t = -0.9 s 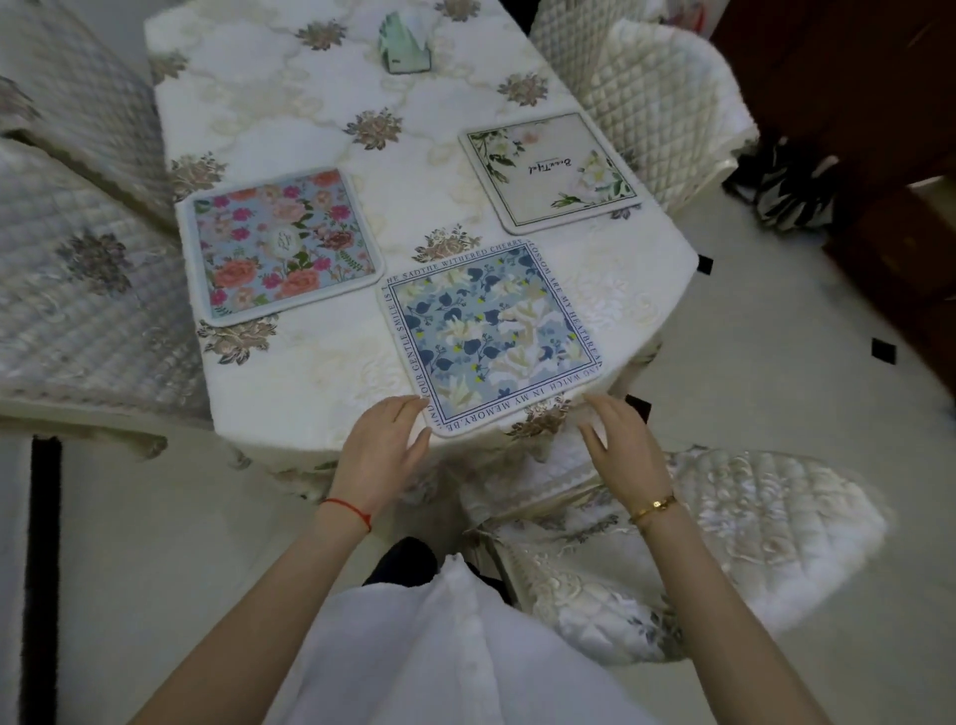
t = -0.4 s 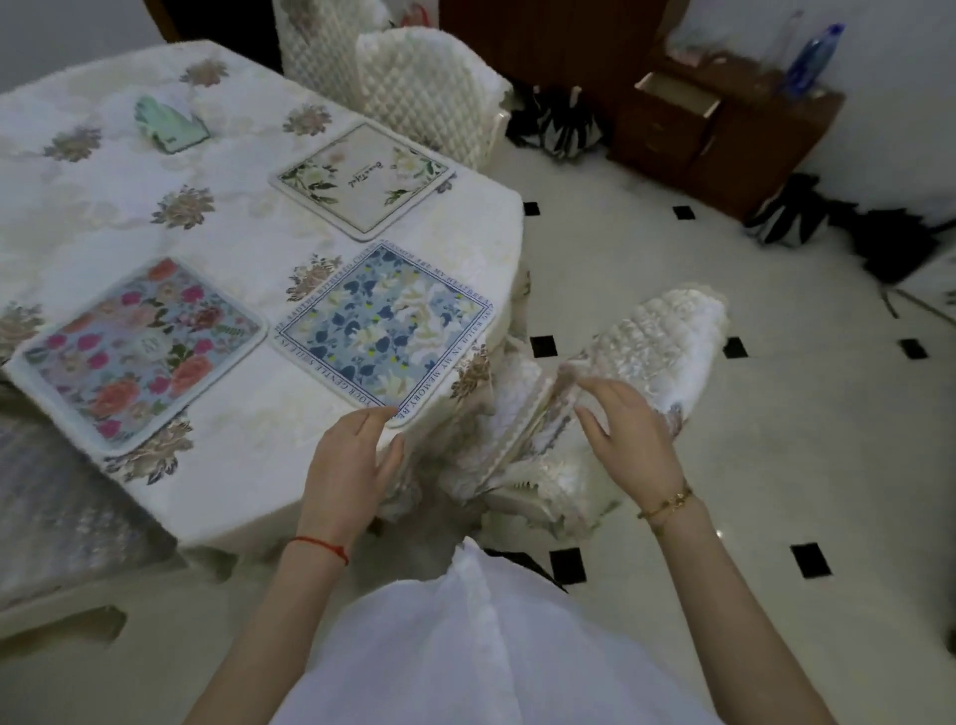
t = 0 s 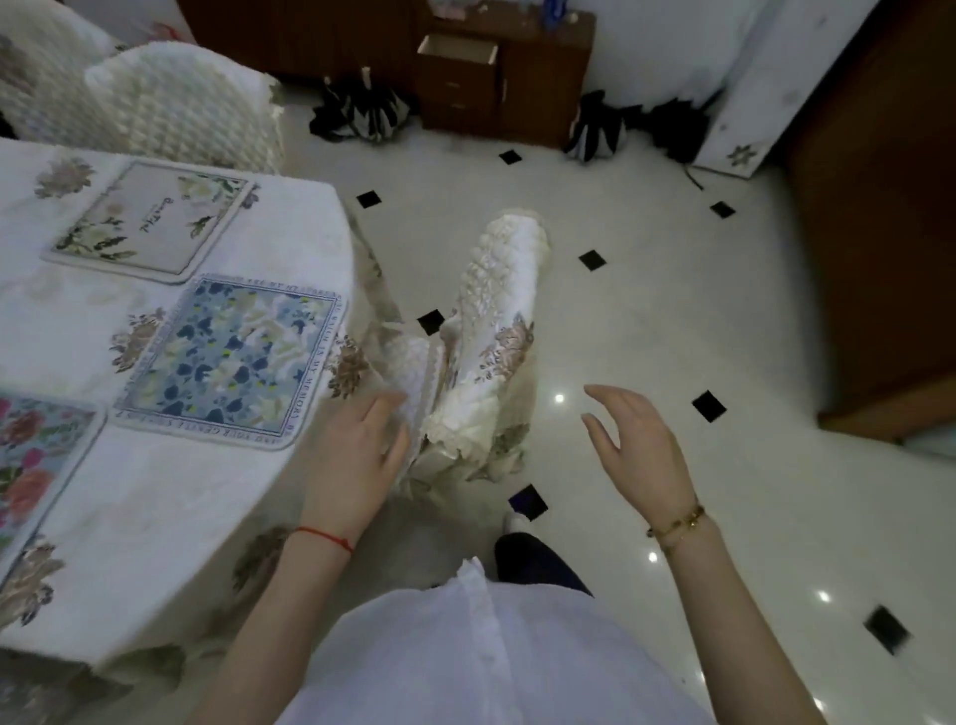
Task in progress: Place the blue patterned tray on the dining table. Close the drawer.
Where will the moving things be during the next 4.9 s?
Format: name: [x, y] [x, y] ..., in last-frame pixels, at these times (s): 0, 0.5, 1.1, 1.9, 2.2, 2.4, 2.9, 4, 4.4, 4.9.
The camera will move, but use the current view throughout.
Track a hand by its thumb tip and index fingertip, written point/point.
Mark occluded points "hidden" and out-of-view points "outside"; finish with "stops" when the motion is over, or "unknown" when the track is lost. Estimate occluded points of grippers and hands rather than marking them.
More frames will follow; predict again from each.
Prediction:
left hand: [401, 426]/[399, 402] [616, 341]/[613, 322] [617, 203]/[614, 193] [528, 41]/[524, 36] outside outside outside outside [428, 45]/[428, 42] [427, 53]/[428, 52]
right hand: [591, 421]/[590, 393] [790, 374]/[786, 354] [748, 220]/[744, 211] [626, 38]/[623, 34] outside outside outside outside [467, 53]/[470, 49] [470, 58]/[470, 57]

